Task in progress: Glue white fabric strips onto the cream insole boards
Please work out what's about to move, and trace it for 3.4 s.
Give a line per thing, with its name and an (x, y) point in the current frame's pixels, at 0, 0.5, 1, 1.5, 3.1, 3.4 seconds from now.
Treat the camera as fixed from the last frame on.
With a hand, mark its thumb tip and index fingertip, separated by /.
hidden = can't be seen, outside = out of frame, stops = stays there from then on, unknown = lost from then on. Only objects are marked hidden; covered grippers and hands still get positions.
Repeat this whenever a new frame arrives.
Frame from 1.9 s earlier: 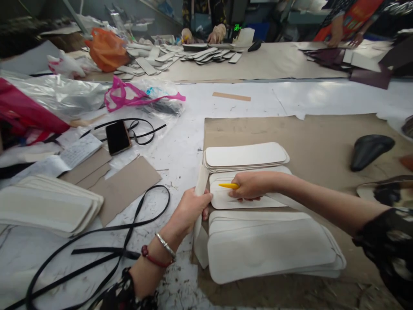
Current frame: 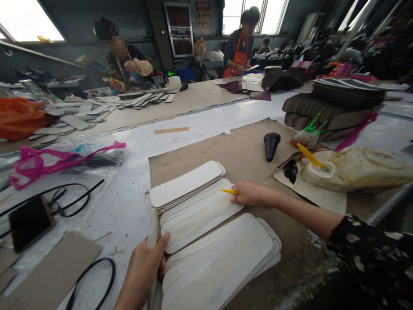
yellow-handled glue brush: (234, 192) (244, 184) (246, 180) (279, 202) (217, 248) (287, 212)
bunch of white fabric strips: (154, 250) (155, 249) (149, 261) outside outside outside
cream insole board: (201, 220) (201, 220) (204, 218) (214, 239) (224, 265) (227, 262)
white fabric strip: (201, 219) (204, 218) (205, 218) (215, 236) (223, 264) (227, 261)
left hand: (170, 232)/(165, 251) (170, 233)/(165, 247) (166, 232)/(161, 245) (143, 279)/(134, 309) (178, 304)/outside (174, 302)/outside
right hand: (232, 200)/(234, 198) (241, 189)/(245, 191) (235, 186)/(245, 195) (260, 206)/(271, 207) (202, 243)/(198, 235) (266, 203)/(261, 198)

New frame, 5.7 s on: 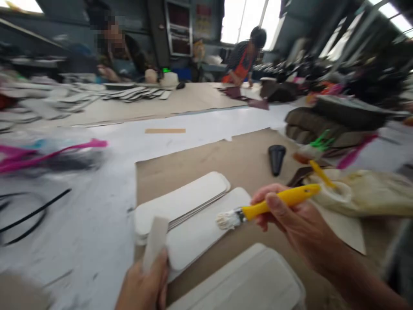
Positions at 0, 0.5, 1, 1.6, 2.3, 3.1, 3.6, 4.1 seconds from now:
yellow-handled glue brush: (268, 206) (215, 236) (207, 234) (261, 206) (220, 262) (237, 221) (249, 212) (302, 242)
bunch of white fabric strips: hidden (147, 267) (148, 264) (148, 264) (146, 269) (146, 268) (149, 262) outside
right hand: (262, 196)/(252, 205) (208, 230)/(210, 231) (199, 231)/(203, 230) (249, 206)/(248, 206) (216, 257)/(213, 255) (228, 219)/(229, 220) (243, 214)/(239, 214) (318, 227)/(284, 228)

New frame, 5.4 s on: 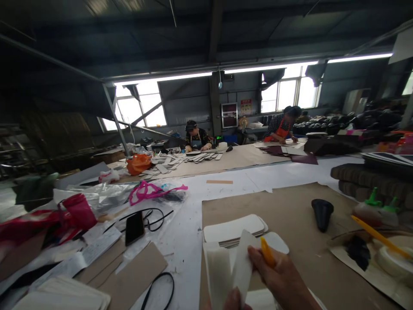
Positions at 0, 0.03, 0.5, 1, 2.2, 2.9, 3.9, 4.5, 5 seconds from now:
yellow-handled glue brush: (268, 255) (267, 253) (263, 225) (261, 204) (231, 249) (230, 251) (229, 252) (276, 239) (273, 237)
bunch of white fabric strips: hidden hidden hidden (187, 253) (214, 259) (212, 258) (211, 259) (211, 261) (213, 258)
white fabric strip: (243, 265) (242, 264) (248, 236) (253, 214) (271, 269) (266, 273) (256, 269) (246, 271) (244, 274)

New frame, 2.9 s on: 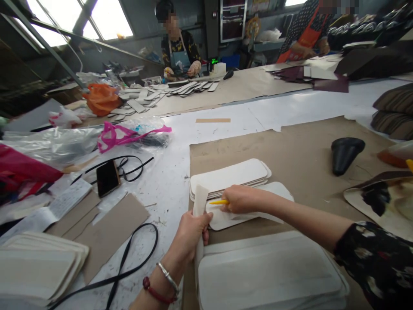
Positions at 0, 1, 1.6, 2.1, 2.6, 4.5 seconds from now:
yellow-handled glue brush: (222, 202) (220, 204) (281, 187) (277, 185) (289, 181) (287, 204)
bunch of white fabric strips: (199, 215) (198, 215) (198, 216) (200, 214) (200, 211) (187, 222)
white fabric strip: (258, 213) (248, 209) (235, 210) (232, 212) (261, 245) (261, 245)
left hand: (215, 213)/(208, 219) (213, 213)/(206, 222) (214, 215)/(206, 226) (216, 214)/(207, 226) (216, 214)/(208, 228) (204, 220)/(195, 230)
right hand: (223, 210)/(227, 209) (223, 213)/(226, 208) (275, 192)/(278, 194) (275, 192)/(277, 193) (286, 183)/(288, 189) (284, 186)/(271, 200)

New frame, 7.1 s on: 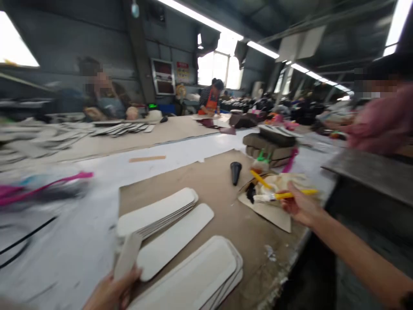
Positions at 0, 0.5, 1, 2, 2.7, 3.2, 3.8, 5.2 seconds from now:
yellow-handled glue brush: (284, 195) (168, 235) (163, 235) (204, 205) (206, 204) (172, 245) (164, 267) (222, 227)
bunch of white fabric strips: (127, 258) (121, 275) (121, 272) (123, 272) (119, 273) (123, 267) outside hidden
left hand: (149, 256)/(140, 278) (139, 267)/(134, 274) (138, 267)/(134, 273) (141, 264)/(137, 274) (141, 265)/(137, 274) (144, 263)/(139, 272) (124, 295)/(142, 297) unknown
right hand: (280, 179)/(279, 194) (153, 238)/(162, 238) (153, 235)/(162, 237) (198, 205)/(201, 208) (195, 203)/(200, 206) (163, 248)/(166, 249) (139, 259)/(148, 269) (196, 229)/(209, 229)

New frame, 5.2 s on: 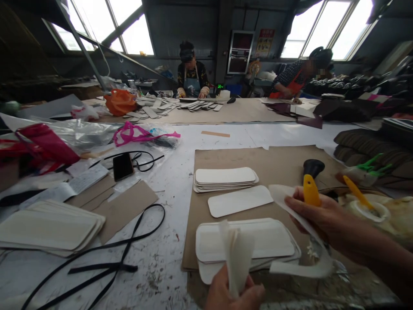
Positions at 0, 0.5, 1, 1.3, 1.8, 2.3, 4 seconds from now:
yellow-handled glue brush: (312, 211) (227, 192) (221, 192) (220, 193) (220, 194) (220, 196) (273, 182)
white fabric strip: (313, 234) (262, 206) (254, 203) (253, 203) (254, 205) (252, 207) (241, 202)
right hand: (281, 199)/(287, 207) (228, 202)/(232, 202) (222, 201)/(225, 203) (222, 201)/(224, 202) (222, 202)/(225, 203) (223, 203)/(225, 204) (269, 188)/(271, 193)

